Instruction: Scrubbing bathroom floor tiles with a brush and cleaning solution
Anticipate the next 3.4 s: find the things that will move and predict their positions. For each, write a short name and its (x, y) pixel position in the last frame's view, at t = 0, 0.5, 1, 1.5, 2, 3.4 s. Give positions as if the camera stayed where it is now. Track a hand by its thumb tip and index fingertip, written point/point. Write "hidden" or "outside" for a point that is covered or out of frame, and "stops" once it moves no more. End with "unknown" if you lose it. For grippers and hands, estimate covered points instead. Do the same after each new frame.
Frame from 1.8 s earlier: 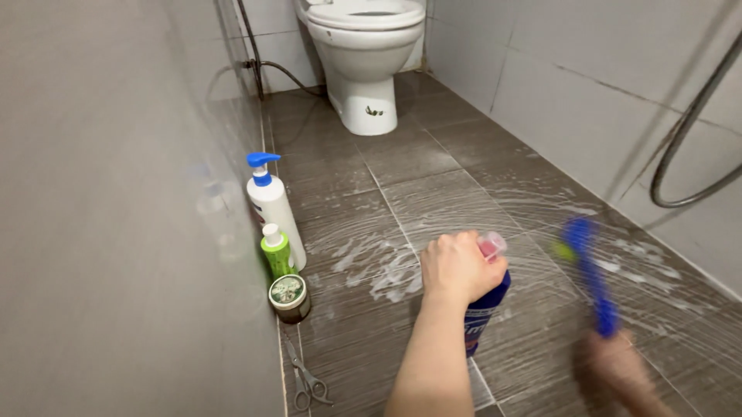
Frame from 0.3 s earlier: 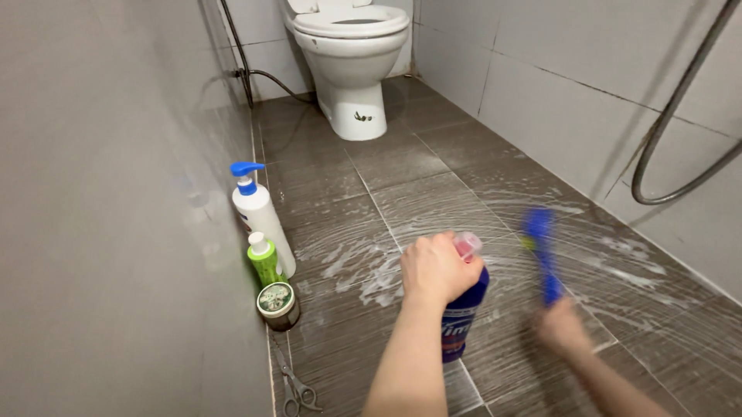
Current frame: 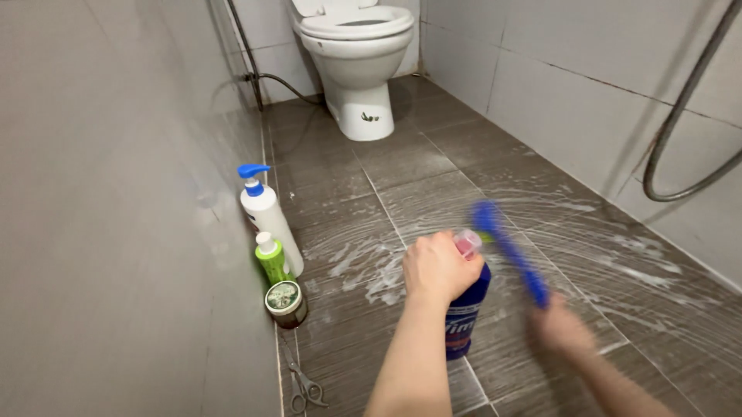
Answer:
blue scrub brush: (511, 253) (409, 236) (530, 246) (622, 252) (553, 248) (623, 259)
left hand: (473, 254)/(453, 252) (492, 264)/(450, 256) (481, 258)/(458, 258) (478, 255)/(454, 260) (473, 257)/(453, 260) (472, 251)/(449, 255)
right hand: (529, 305)/(549, 305) (485, 296)/(493, 284) (534, 296)/(550, 294) (584, 294)/(609, 298) (566, 316)/(590, 307) (601, 328)/(625, 312)

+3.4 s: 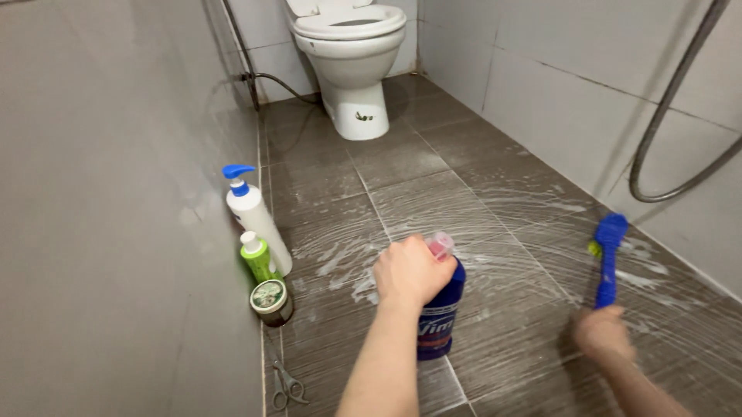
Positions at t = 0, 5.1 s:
blue scrub brush: (609, 263) (464, 257)
right hand: (586, 332)/(610, 316) (487, 308)/(499, 307)

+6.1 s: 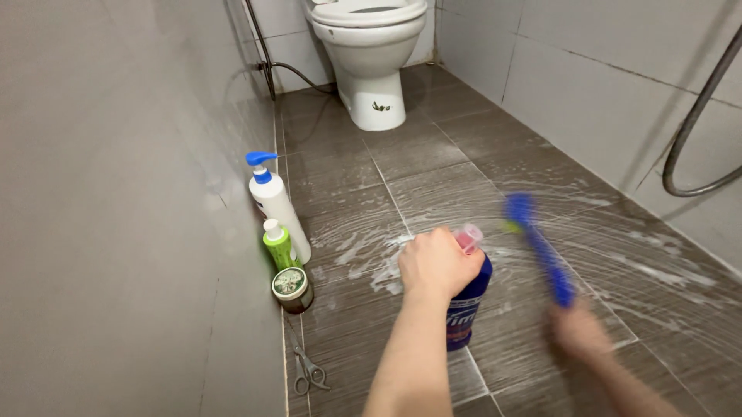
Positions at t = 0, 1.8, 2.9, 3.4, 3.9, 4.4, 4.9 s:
blue scrub brush: (541, 249) (456, 226) (659, 271) (499, 248) (436, 226) (640, 263) (445, 238)
blue Vim cleaner bottle: (466, 293) (469, 291) (472, 292) (472, 292) (470, 293) (472, 293) (394, 311)
left hand: (471, 249)/(449, 251) (480, 247)/(453, 248) (479, 249)/(455, 249) (480, 252)/(455, 252) (479, 251)/(454, 252) (479, 252)/(456, 252) (410, 271)/(388, 273)
right hand: (552, 306)/(567, 312) (507, 304)/(513, 297) (610, 326)/(627, 320) (523, 300)/(537, 299) (500, 314)/(509, 304) (618, 319)/(624, 320) (451, 283)/(466, 281)

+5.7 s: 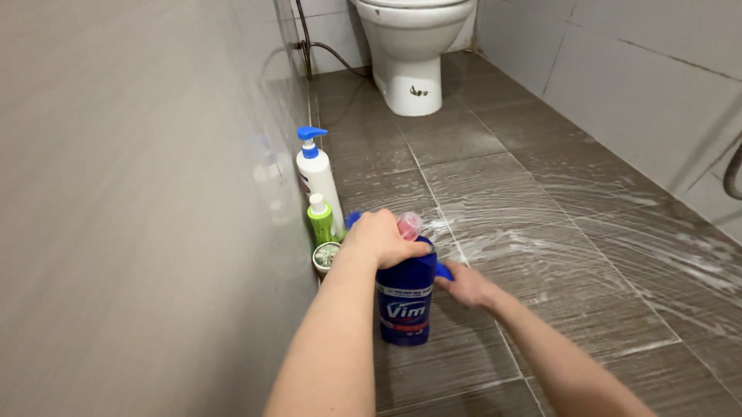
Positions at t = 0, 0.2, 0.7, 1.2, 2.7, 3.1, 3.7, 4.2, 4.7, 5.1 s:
blue scrub brush: (438, 268) (436, 250) (440, 262) (486, 253) (438, 209) (702, 276) (715, 280) (519, 242) (510, 258) (716, 280)
blue Vim cleaner bottle: (406, 285) (406, 284) (408, 285) (466, 279) (504, 272) (498, 270) (499, 273) (499, 272) stops
left hand: (431, 250)/(401, 243) (431, 251)/(402, 242) (434, 249)/(404, 238) (488, 242)/(464, 236) (528, 237)/(495, 229) (521, 233)/(489, 227) (522, 236)/(490, 229) (520, 234)/(488, 228) stops
right hand: (435, 275)/(440, 264) (438, 274)/(442, 263) (456, 280)/(459, 267) (513, 286)/(526, 275) (514, 285)/(526, 278) (650, 321)/(700, 326) (669, 338)/(676, 329) (535, 291)/(548, 291) (526, 297)/(540, 298) (665, 324)/(692, 337)

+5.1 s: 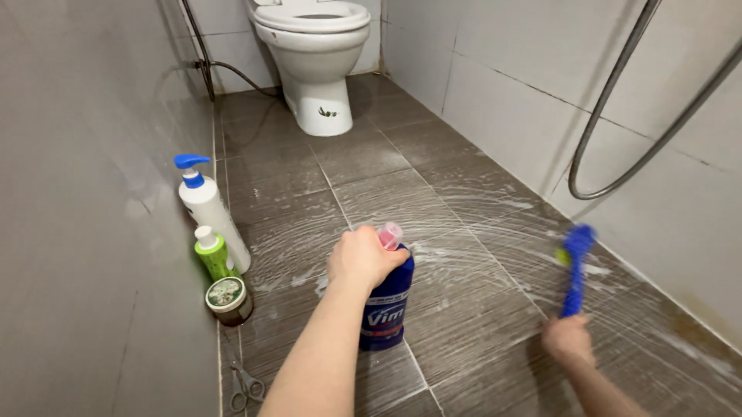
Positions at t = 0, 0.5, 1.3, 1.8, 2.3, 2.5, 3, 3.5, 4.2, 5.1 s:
blue scrub brush: (576, 271) (416, 265) (486, 252) (344, 232) (504, 261) (350, 228) (550, 265) (505, 258) (514, 253) (592, 274)
right hand: (545, 315)/(566, 322) (434, 308)/(446, 308) (491, 310)/(498, 311) (414, 312)/(426, 306) (496, 336)/(505, 330) (423, 314)/(435, 307) (529, 336)/(543, 328) (505, 312)/(523, 315) (508, 310)/(516, 306) (560, 320)/(567, 312)

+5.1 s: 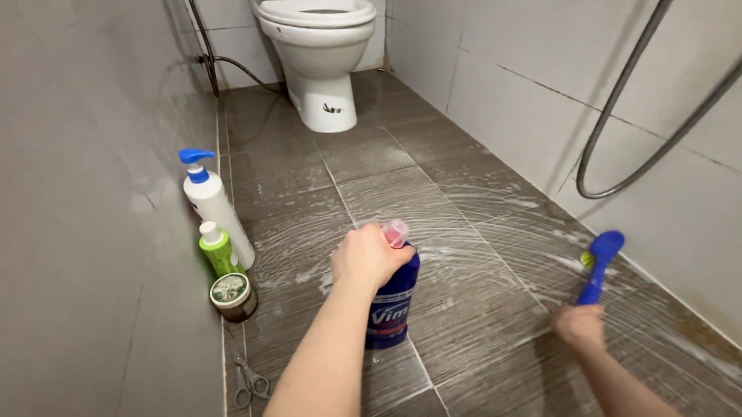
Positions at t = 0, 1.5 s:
blue scrub brush: (598, 271) (570, 258)

